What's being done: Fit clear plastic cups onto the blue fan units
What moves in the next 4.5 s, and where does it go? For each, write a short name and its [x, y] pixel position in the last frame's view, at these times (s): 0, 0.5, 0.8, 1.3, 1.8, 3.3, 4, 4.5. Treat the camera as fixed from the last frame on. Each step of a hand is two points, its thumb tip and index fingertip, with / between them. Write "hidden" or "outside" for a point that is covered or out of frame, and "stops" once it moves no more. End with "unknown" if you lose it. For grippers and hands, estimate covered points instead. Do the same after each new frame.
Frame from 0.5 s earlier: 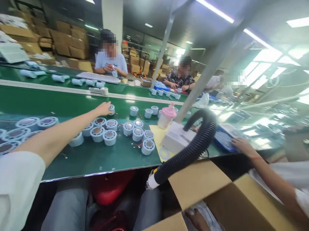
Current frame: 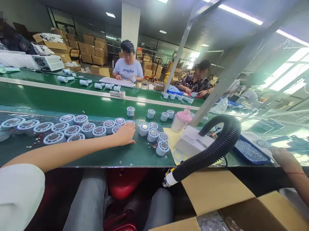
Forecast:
blue fan unit: [127, 136] [129, 158] [127, 193] [127, 214] [138, 205] [139, 209] [140, 213] [139, 213]
clear plastic cup: hidden hidden [147, 223] [143, 207] [142, 206] [141, 211] [143, 214] [142, 214]
left hand: [135, 143]/[132, 134] [135, 160]/[131, 154] [134, 168]/[134, 186] [140, 208]/[138, 210] [138, 229]/[147, 191] outside/[149, 192] outside/[148, 197] outside/[148, 193]

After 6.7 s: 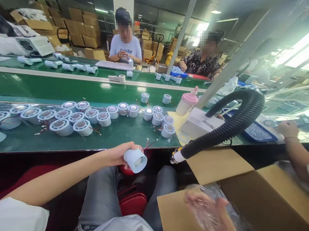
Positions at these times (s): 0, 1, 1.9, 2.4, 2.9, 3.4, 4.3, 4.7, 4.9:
blue fan unit: [136, 160] [150, 181] [151, 184] [152, 184] [153, 186] [154, 186] [166, 173] [177, 173] [175, 177]
clear plastic cup: [202, 204] [155, 183] [155, 186] [154, 186] [156, 188] [157, 188] [169, 176] [179, 175] [177, 179]
left hand: [138, 148]/[141, 155] [148, 199]/[156, 171] [146, 205]/[158, 169] [145, 205]/[158, 171] [144, 207]/[158, 173] [147, 206]/[160, 176] [161, 182]/[166, 160] [163, 178]/[170, 162] [157, 186]/[167, 164]
right hand: [224, 201]/[191, 200] [162, 173]/[165, 186] [161, 195]/[160, 178] [163, 183]/[160, 177] [163, 173]/[158, 184] [164, 172]/[152, 197] [163, 188]/[169, 174] [170, 186]/[170, 167] [168, 189]/[165, 170]

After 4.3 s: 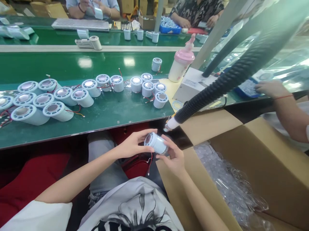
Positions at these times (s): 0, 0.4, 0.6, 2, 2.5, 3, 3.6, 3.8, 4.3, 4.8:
blue fan unit: [155, 143] [168, 141] [165, 146] [141, 51] [141, 61] stops
clear plastic cup: [159, 145] [170, 142] [167, 147] [141, 54] [141, 63] stops
blue fan unit: [136, 84] [136, 84] [136, 84] [136, 84] [134, 85] [117, 130] [135, 151] [139, 152] [144, 153] [145, 157]
clear plastic cup: hidden hidden hidden hidden hidden [172, 160] [147, 154] [148, 155] [148, 153] [150, 158]
left hand: [154, 151]/[158, 130] [156, 148]/[162, 132] [150, 155]/[159, 134] [142, 59]/[138, 55] [135, 92]/[134, 84] [117, 119]/[123, 123] [141, 156]/[144, 145] [144, 166]/[147, 142] [144, 162]/[149, 141] [143, 174]/[151, 143]
right hand: [157, 155]/[162, 143] [163, 152]/[163, 136] [161, 155]/[158, 140] [190, 148]/[191, 150] unknown

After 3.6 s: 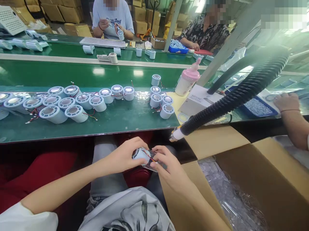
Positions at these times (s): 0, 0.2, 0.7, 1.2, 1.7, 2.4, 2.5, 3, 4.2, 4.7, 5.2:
blue fan unit: [141, 156] [146, 157] [150, 158] [152, 163] [153, 163] [155, 165] [155, 165] [155, 161] hidden [153, 76] [153, 76]
clear plastic cup: [154, 160] [155, 160] [155, 158] [156, 163] [158, 162] [160, 164] [161, 165] [159, 161] hidden [155, 78] [155, 78]
blue fan unit: [155, 101] [155, 101] [155, 101] [155, 101] [155, 101] [155, 101] [155, 101] [155, 101] [155, 101] [154, 101] [152, 120]
left hand: [147, 162]/[150, 152] [149, 172]/[153, 149] [150, 168]/[155, 148] [148, 180]/[157, 150] [147, 180]/[158, 151] [147, 181]/[159, 154] [147, 181]/[160, 154] [150, 173]/[156, 149] unknown
right hand: [152, 162]/[152, 165] [157, 154]/[155, 164] [157, 173]/[156, 158] [160, 177]/[159, 157] [163, 170]/[161, 156] [166, 152]/[158, 166] [165, 151]/[156, 170] [162, 173]/[160, 158] unknown

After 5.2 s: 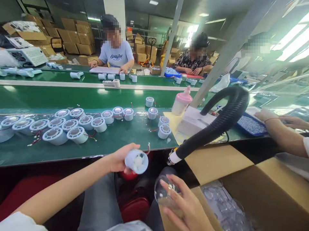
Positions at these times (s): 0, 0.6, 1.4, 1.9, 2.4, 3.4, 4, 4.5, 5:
blue fan unit: [151, 141] [148, 181] [151, 186] [152, 191] [154, 193] [166, 167] [162, 171] [162, 171] [162, 179]
clear plastic cup: [167, 191] [156, 186] [156, 188] [158, 193] [159, 195] [169, 171] [166, 174] [166, 174] [173, 185]
right hand: [170, 206]/[163, 183] [159, 186]/[160, 196] [161, 202]/[157, 185] [160, 211]/[161, 183] [166, 193]/[162, 184] [175, 166]/[163, 174] [172, 164]/[157, 177] [172, 174]/[167, 167] [179, 177]/[170, 174]

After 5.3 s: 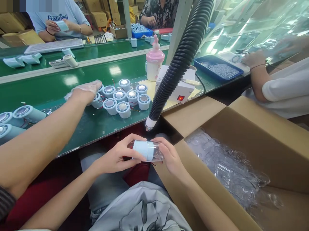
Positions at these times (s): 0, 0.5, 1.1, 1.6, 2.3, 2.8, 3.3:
blue fan unit: [143, 151] [137, 155] [127, 164] [117, 173] [108, 173] [108, 172] [114, 170]
clear plastic cup: [155, 151] [151, 155] [142, 163] [127, 172] [116, 172] [122, 171] [118, 170]
left hand: [138, 160]/[145, 161] [137, 166]/[146, 159] [134, 180]/[143, 167] [132, 190]/[134, 182] [131, 191]/[130, 183] [132, 191]/[135, 172] [130, 173]/[140, 150]
right hand: [158, 143]/[151, 143] [158, 147]/[151, 146] [159, 158]/[150, 151] [156, 172]/[149, 156] [152, 170]/[146, 156] [151, 165]/[145, 156] [144, 182]/[139, 155]

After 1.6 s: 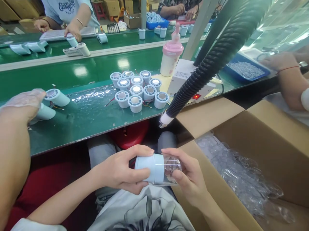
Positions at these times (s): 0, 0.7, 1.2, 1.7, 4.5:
blue fan unit: [150, 169] [140, 168] [141, 166] [142, 165] [104, 53]
clear plastic cup: [168, 170] [156, 169] [157, 167] [146, 165] [105, 55]
left hand: [143, 184]/[148, 177] [143, 185]/[143, 177] [143, 185]/[150, 167] [144, 168]/[152, 145] [136, 130]/[141, 140]
right hand: [173, 170]/[163, 153] [168, 167]/[160, 152] [167, 162]/[159, 152] [156, 177]/[152, 150] [171, 164]/[165, 149]

